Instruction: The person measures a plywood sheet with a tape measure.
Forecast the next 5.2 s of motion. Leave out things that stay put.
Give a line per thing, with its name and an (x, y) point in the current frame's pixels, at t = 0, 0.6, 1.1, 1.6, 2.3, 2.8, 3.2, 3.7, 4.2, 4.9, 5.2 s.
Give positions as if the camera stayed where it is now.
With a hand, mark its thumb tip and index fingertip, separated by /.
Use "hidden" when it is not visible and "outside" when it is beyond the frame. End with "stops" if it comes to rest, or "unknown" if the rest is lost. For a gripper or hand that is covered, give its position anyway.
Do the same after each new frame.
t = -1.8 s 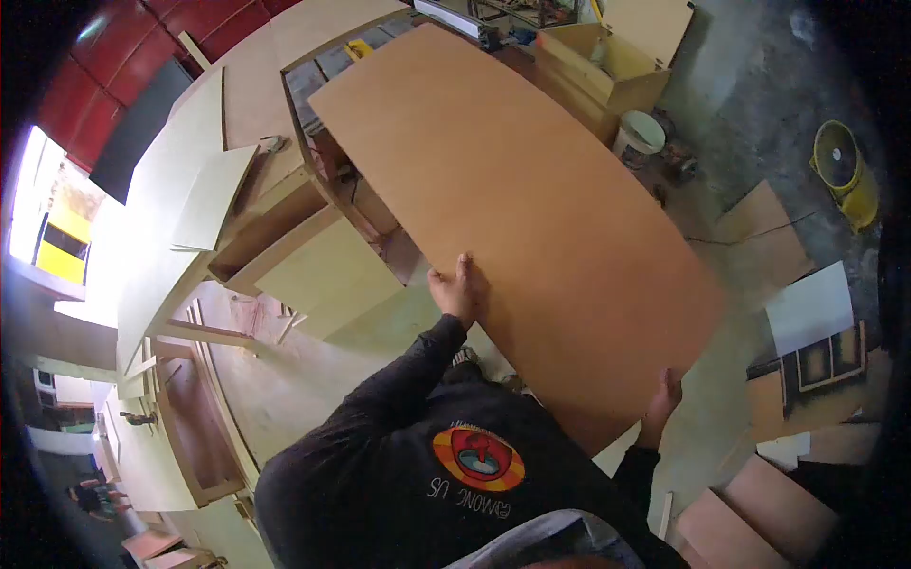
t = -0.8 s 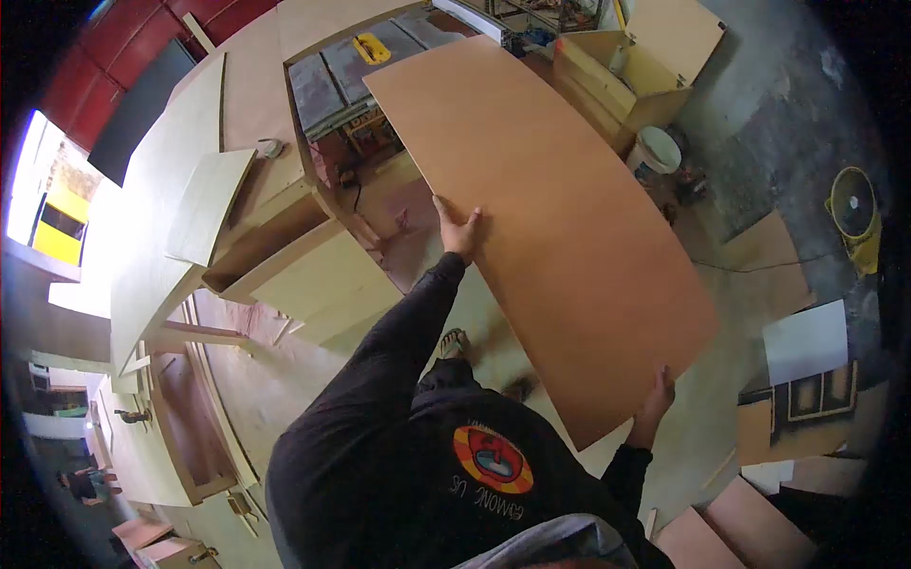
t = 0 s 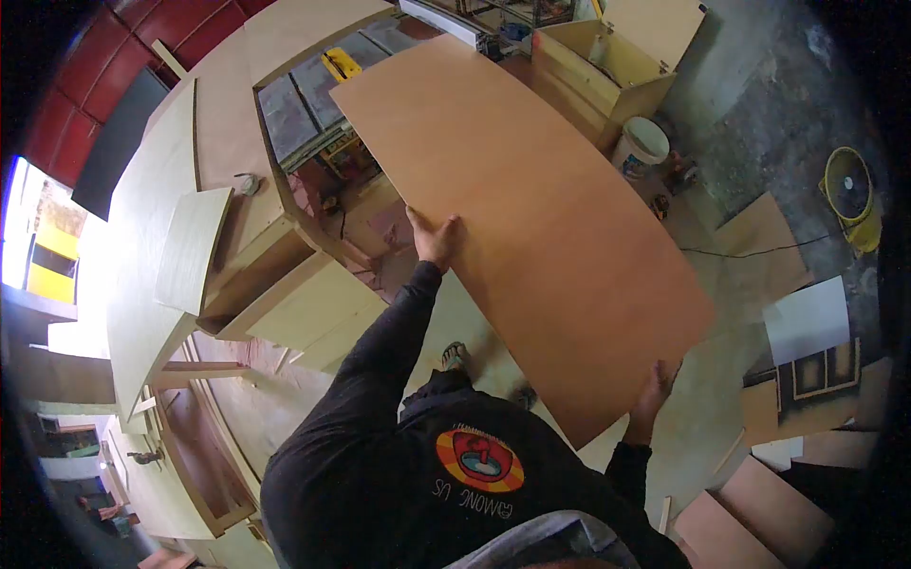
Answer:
large brown plywood sheet: (527, 220) (503, 190) (483, 168) (454, 138) (447, 124) (426, 103) (406, 82) (390, 73) (383, 53) (394, 47) (399, 37)
left hand: (452, 215)/(423, 196) (436, 194)/(402, 179) (422, 176)/(391, 165) (393, 141)/(369, 131) (388, 163)/(381, 158) (365, 144)/(359, 136) (354, 121)/(350, 117) (388, 139)/(373, 117) (408, 138)/(405, 119) (422, 123)/(410, 103) (422, 118)/(418, 95)
right hand: (657, 363)/(675, 351) (643, 330)/(664, 323) (624, 304)/(644, 293) (583, 240)/(593, 234) (567, 226)/(570, 228) (529, 183)/(536, 187) (494, 139)/(499, 141) (480, 135)/(486, 138) (445, 93)/(455, 101) (476, 95)/(454, 82) (471, 87)/(451, 78)

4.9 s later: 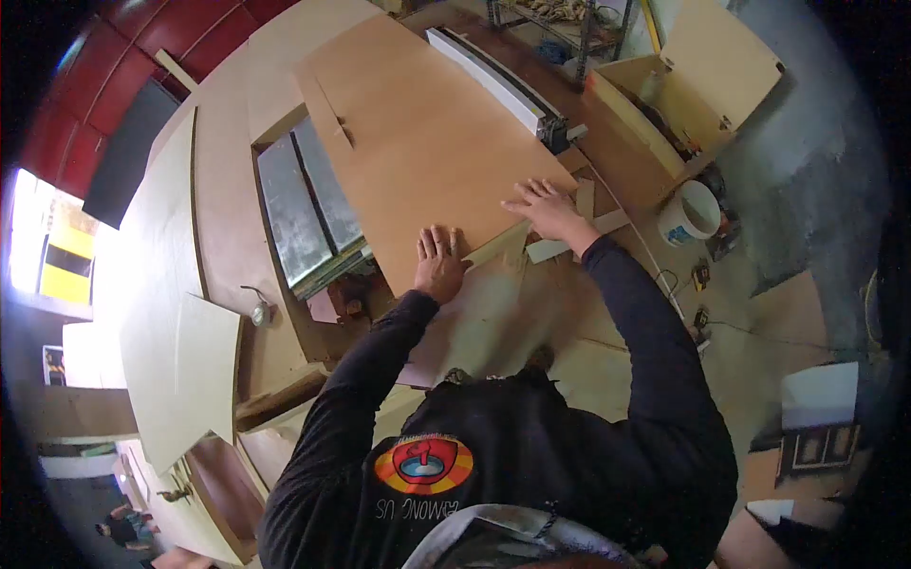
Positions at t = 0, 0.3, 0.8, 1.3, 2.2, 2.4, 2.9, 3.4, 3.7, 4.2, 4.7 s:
large brown plywood sheet: (424, 139) (425, 125) (408, 115) (408, 106) (384, 79) (380, 75) (365, 52) (358, 58) (349, 37) (362, 35) (380, 57)
narrow plywood strip: hidden hidden hidden hidden (303, 127) (303, 127) (303, 127) (303, 127) (313, 159) (246, 113) (308, 31)
left hand: (463, 261)/(448, 230) (463, 249)/(458, 216) (441, 216)/(440, 181) (455, 192)/(458, 163) (408, 130)/(415, 107) (397, 117)/(402, 97) (379, 89)/(382, 74) (290, 112)/(283, 114) (322, 115)/(305, 129) (248, 135)/(240, 140) (320, 37)/(323, 40)
right hand: (533, 223)/(505, 201) (526, 205)/(501, 190) (500, 171)/(478, 160) (491, 163)/(471, 151) (441, 105)/(427, 103) (429, 93)/(418, 93) (425, 65)/(414, 58) (413, 38)/(407, 34) (408, 2)/(408, 2) (435, 10)/(423, 6) (447, 75)/(439, 67)

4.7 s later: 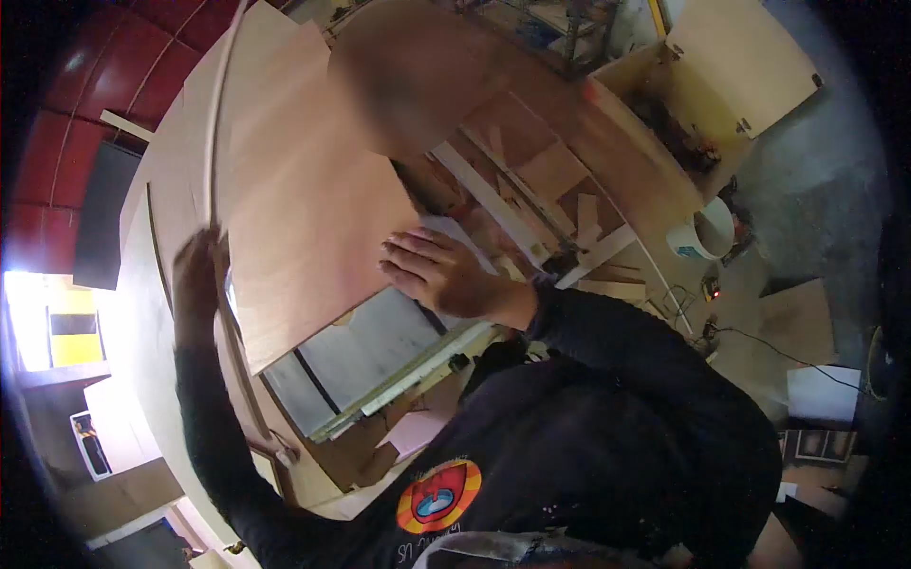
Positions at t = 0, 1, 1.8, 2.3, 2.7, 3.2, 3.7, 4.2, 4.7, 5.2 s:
large brown plywood sheet: (306, 199) (334, 251) (279, 387) (271, 530) (269, 526) (244, 515) (213, 457) stops
tape measure with yellow blade: (285, 455) (285, 455) (285, 455) (285, 455) (285, 455) (285, 455) (287, 452) (322, 513) (355, 476) (270, 463)
left hand: (210, 236)/(218, 227) (496, 464)/(495, 431) (302, 543)/(298, 532) outside/(325, 568) (334, 563)/(331, 554) outside/(322, 562) (284, 567)/outside (320, 510)/(311, 494) (352, 493)/(342, 479) (280, 452)/(280, 451)
right hand: (405, 280)/(391, 265) (523, 372)/(505, 377) (330, 455)/(322, 445) (280, 526)/(277, 514) (392, 441)/(386, 438) (376, 444)/(375, 440) (297, 462)/(278, 452) (332, 527)/(314, 510) (349, 476)/(356, 464) (455, 279)/(457, 279)

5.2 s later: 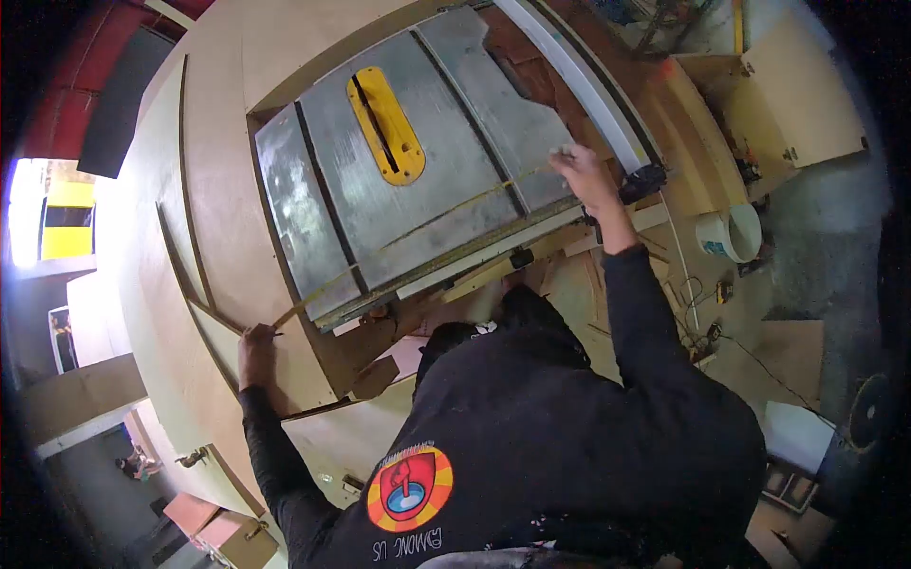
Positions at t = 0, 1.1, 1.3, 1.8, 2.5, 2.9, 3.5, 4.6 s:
tape measure with yellow blade: (265, 336) (286, 237) (288, 234) (296, 225) (296, 222) (295, 225) (294, 222) (317, 198)
left hand: (273, 335)/(272, 335) (299, 230)/(299, 234) (299, 229)/(299, 232) (309, 217)/(305, 221) (311, 215)/(306, 218) (309, 212)/(303, 218) (309, 210)/(305, 217) (331, 188)/(326, 190)
right hand: (556, 155)/(555, 159) (623, 175)/(607, 163) (611, 187)/(594, 174) (521, 270)/(519, 255) (553, 188)/(559, 180) (569, 183)/(569, 178) (530, 263)/(530, 259) (530, 257)/(531, 247)

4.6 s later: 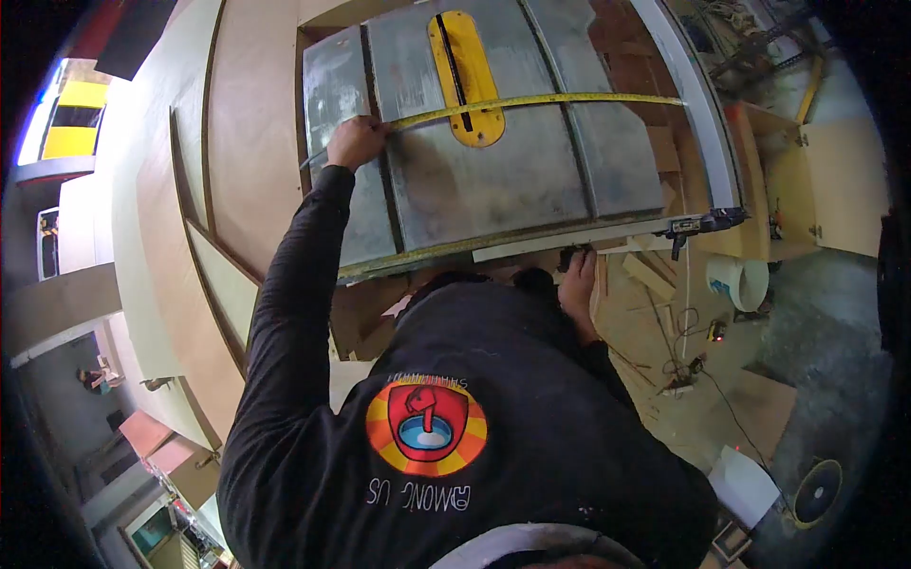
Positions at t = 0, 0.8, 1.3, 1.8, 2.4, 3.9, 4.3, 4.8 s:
tape measure with yellow blade: (366, 132) (396, 119) (409, 115) (413, 113) (411, 116) (367, 130) stops
silver table saw rip fence: (697, 97) (722, 113) (722, 96) (717, 87) stops
left hand: (388, 126)/(378, 127) (418, 114)/(406, 118) (434, 111)/(417, 116) (431, 109)/(418, 113) (431, 110)/(414, 113) (387, 123)/(374, 121) stops
right hand: (575, 255)/(577, 244) (579, 252)/(566, 249) (585, 251)/(570, 253) (594, 227)/(594, 229) (614, 81)/(624, 90) (581, 252)/(570, 256) (586, 249)/(569, 249) (587, 247)/(569, 247)

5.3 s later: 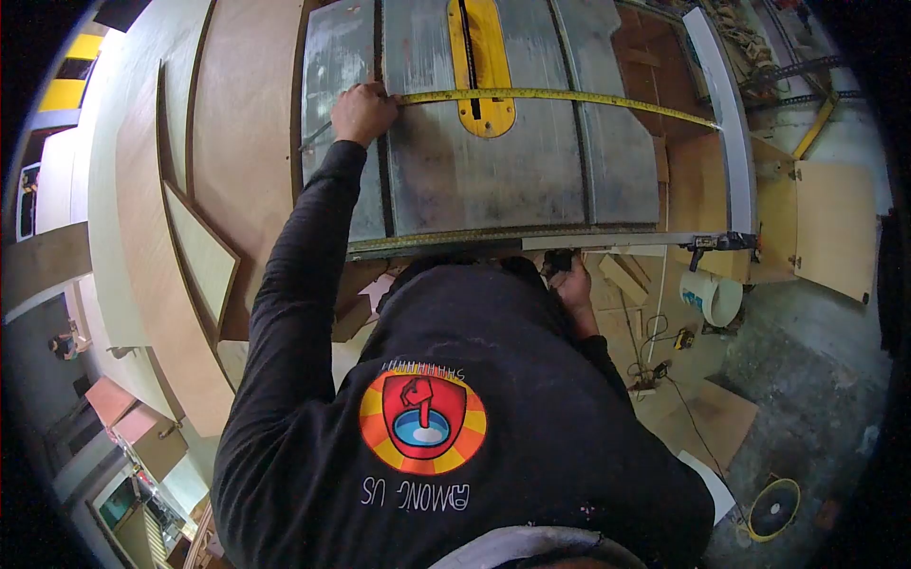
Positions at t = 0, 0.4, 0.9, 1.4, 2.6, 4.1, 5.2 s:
right hand: (574, 252)/(558, 244) (554, 262)/(557, 250) (553, 258)/(560, 252) (550, 262)/(565, 250) (552, 259)/(562, 246) (554, 271)/(562, 256) (627, 226)/(623, 218)

